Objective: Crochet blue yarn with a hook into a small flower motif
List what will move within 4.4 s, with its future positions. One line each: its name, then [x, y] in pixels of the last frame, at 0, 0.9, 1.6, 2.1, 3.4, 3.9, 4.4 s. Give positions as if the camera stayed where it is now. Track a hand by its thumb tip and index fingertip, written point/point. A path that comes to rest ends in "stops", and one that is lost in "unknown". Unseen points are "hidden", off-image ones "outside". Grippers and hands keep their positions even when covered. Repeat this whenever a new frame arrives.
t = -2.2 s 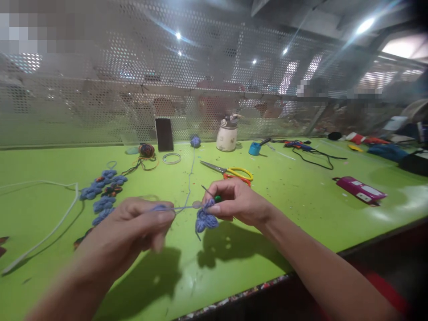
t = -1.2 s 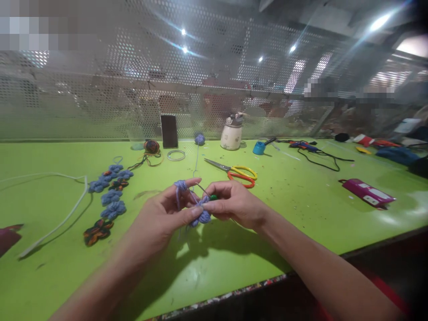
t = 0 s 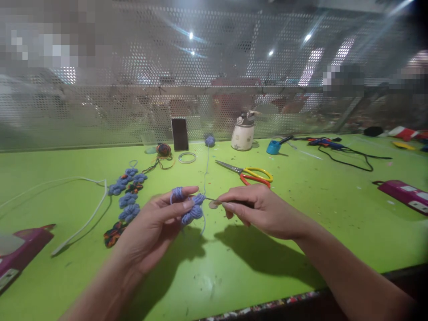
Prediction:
blue crochet flower in progress: [193, 210] [195, 212] [196, 214] [199, 215] [198, 214] [200, 215] [205, 216]
left hand: [199, 202]/[197, 190] [201, 204]/[199, 186] [201, 205]/[194, 182] [207, 205]/[196, 182] [204, 204]/[195, 181] [208, 205]/[197, 182] [212, 212]/[199, 182]
right hand: [224, 206]/[213, 207] [223, 209]/[211, 209] [223, 209]/[210, 209] [222, 210]/[210, 211] [219, 209]/[213, 215] [217, 210]/[211, 218] [218, 209]/[202, 198]

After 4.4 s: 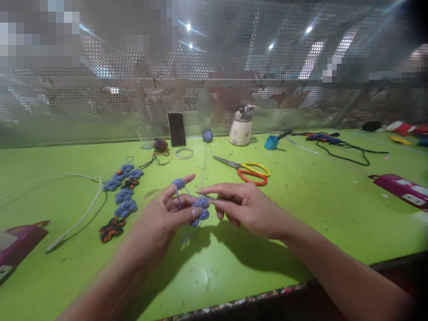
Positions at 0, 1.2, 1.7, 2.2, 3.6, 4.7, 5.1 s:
blue crochet flower in progress: [200, 210] [201, 208] [202, 208] [199, 202] [206, 207] [198, 205] [200, 210]
left hand: [207, 206]/[195, 177] [207, 209]/[184, 171] [205, 208]/[172, 168] [198, 199]/[160, 162] [204, 205]/[172, 167] [193, 192]/[194, 173] [203, 206]/[198, 179]
right hand: [213, 204]/[198, 193] [214, 202]/[200, 194] [215, 202]/[202, 195] [218, 200]/[205, 192] [216, 198]/[207, 191] [216, 207]/[208, 202] [213, 201]/[206, 196]

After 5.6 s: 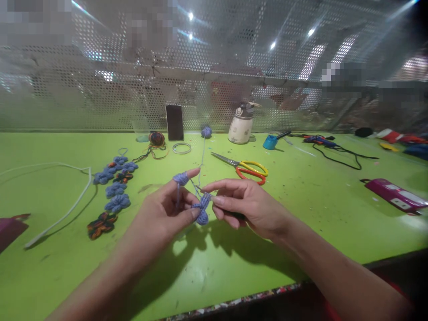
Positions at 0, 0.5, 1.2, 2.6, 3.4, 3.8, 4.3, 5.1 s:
blue crochet flower in progress: [202, 210] [202, 207] [198, 204] [201, 216] [202, 207] [195, 193] [191, 204] [197, 207]
crochet hook with green handle: [215, 200] [221, 206] [217, 196] [220, 211] [214, 205] [208, 206] [204, 201] [213, 200]
left hand: [206, 206]/[197, 172] [195, 208]/[211, 181] [201, 198]/[198, 181] [205, 205]/[207, 193] [203, 204]/[205, 186] [196, 194]/[191, 176] [192, 198]/[191, 190] [200, 203]/[204, 185]
right hand: [211, 201]/[201, 194] [210, 198]/[200, 191] [214, 198]/[199, 189] [232, 208]/[206, 217] [224, 206]/[201, 205] [198, 200]/[192, 193] [222, 203]/[197, 197] [214, 206]/[199, 198]

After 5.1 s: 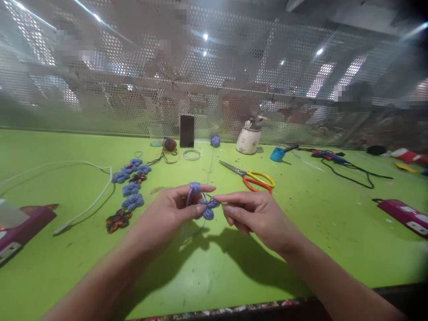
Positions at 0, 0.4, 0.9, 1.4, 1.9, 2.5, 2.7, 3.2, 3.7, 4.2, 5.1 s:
blue crochet flower in progress: [208, 210] [207, 209] [208, 212] [209, 210] [214, 210] [209, 209] [208, 213] [210, 200] [206, 211] stops
crochet hook with green handle: [223, 205] [221, 208] [230, 205] [226, 206] [227, 202] [225, 205] [223, 209] [222, 209] [228, 200] [234, 201] [228, 205]
left hand: [211, 206]/[215, 190] [209, 205]/[211, 192] [213, 213]/[216, 204] [211, 208]/[213, 188] [213, 211]/[203, 212] [215, 200]/[191, 167] [216, 205]/[189, 165] [207, 201]/[200, 160] [214, 204]/[193, 169] [213, 203]/[193, 166] [215, 203]/[206, 178]
right hand: [224, 210]/[210, 202] [222, 211]/[208, 202] [224, 208]/[209, 201] [222, 206]/[213, 198] [222, 205]/[214, 196] [221, 206]/[212, 200] [221, 208]/[211, 204] [216, 201]/[212, 197] [224, 204]/[217, 195] [234, 203]/[223, 200] [226, 210]/[220, 207]

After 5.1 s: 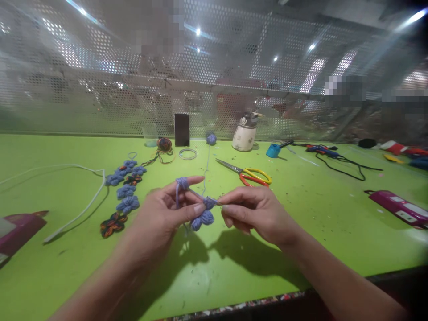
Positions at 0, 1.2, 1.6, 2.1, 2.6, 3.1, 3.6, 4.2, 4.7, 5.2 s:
blue crochet flower in progress: [203, 214] [210, 215] [210, 217] [210, 211] [208, 209] [208, 211] [208, 216] [210, 208] [208, 212] [213, 214]
crochet hook with green handle: [225, 204] [224, 204] [223, 211] [226, 204] [225, 203] [222, 207] [217, 208] [225, 199] [227, 205] [227, 201]
left hand: [212, 203]/[202, 178] [218, 212]/[198, 167] [218, 215]/[195, 168] [211, 207]/[197, 173] [209, 204]/[197, 176] [203, 212]/[209, 179] [208, 215]/[205, 174] [211, 200]/[207, 179] [210, 203]/[210, 185] [212, 208]/[212, 185]
right hand: [223, 210]/[217, 207] [220, 204]/[209, 196] [218, 208]/[205, 197] [223, 205]/[212, 196] [222, 205]/[211, 198] [217, 208]/[206, 203] [212, 210]/[204, 206] [222, 200]/[213, 188] [229, 208]/[212, 201] [226, 205]/[213, 197]

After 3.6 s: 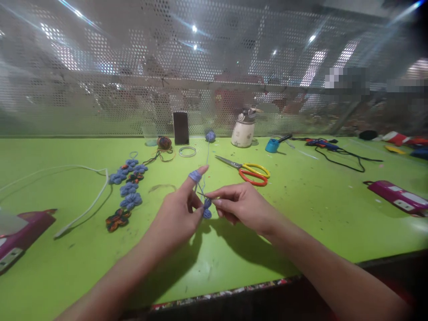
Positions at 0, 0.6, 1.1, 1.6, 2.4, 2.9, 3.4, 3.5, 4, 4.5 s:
crochet hook with green handle: [215, 201] [222, 191] [224, 197] [224, 194] [225, 193] [223, 194] [220, 195] [220, 195] stops
left hand: [207, 208]/[204, 169] [208, 193]/[204, 174] [207, 196]/[208, 179] [210, 200]/[210, 179] [208, 198]/[206, 177] [211, 199]/[207, 177] [212, 201]/[207, 177] [211, 200]/[207, 177] [211, 198]/[208, 178] [209, 197]/[205, 178]
right hand: [211, 203]/[203, 199] [219, 193]/[210, 182] [226, 199]/[210, 194] [223, 197]/[211, 190] [222, 197]/[212, 189] [222, 197]/[210, 189] [218, 198]/[208, 190] [218, 199]/[208, 192] [217, 201]/[205, 196] [216, 201]/[205, 196]

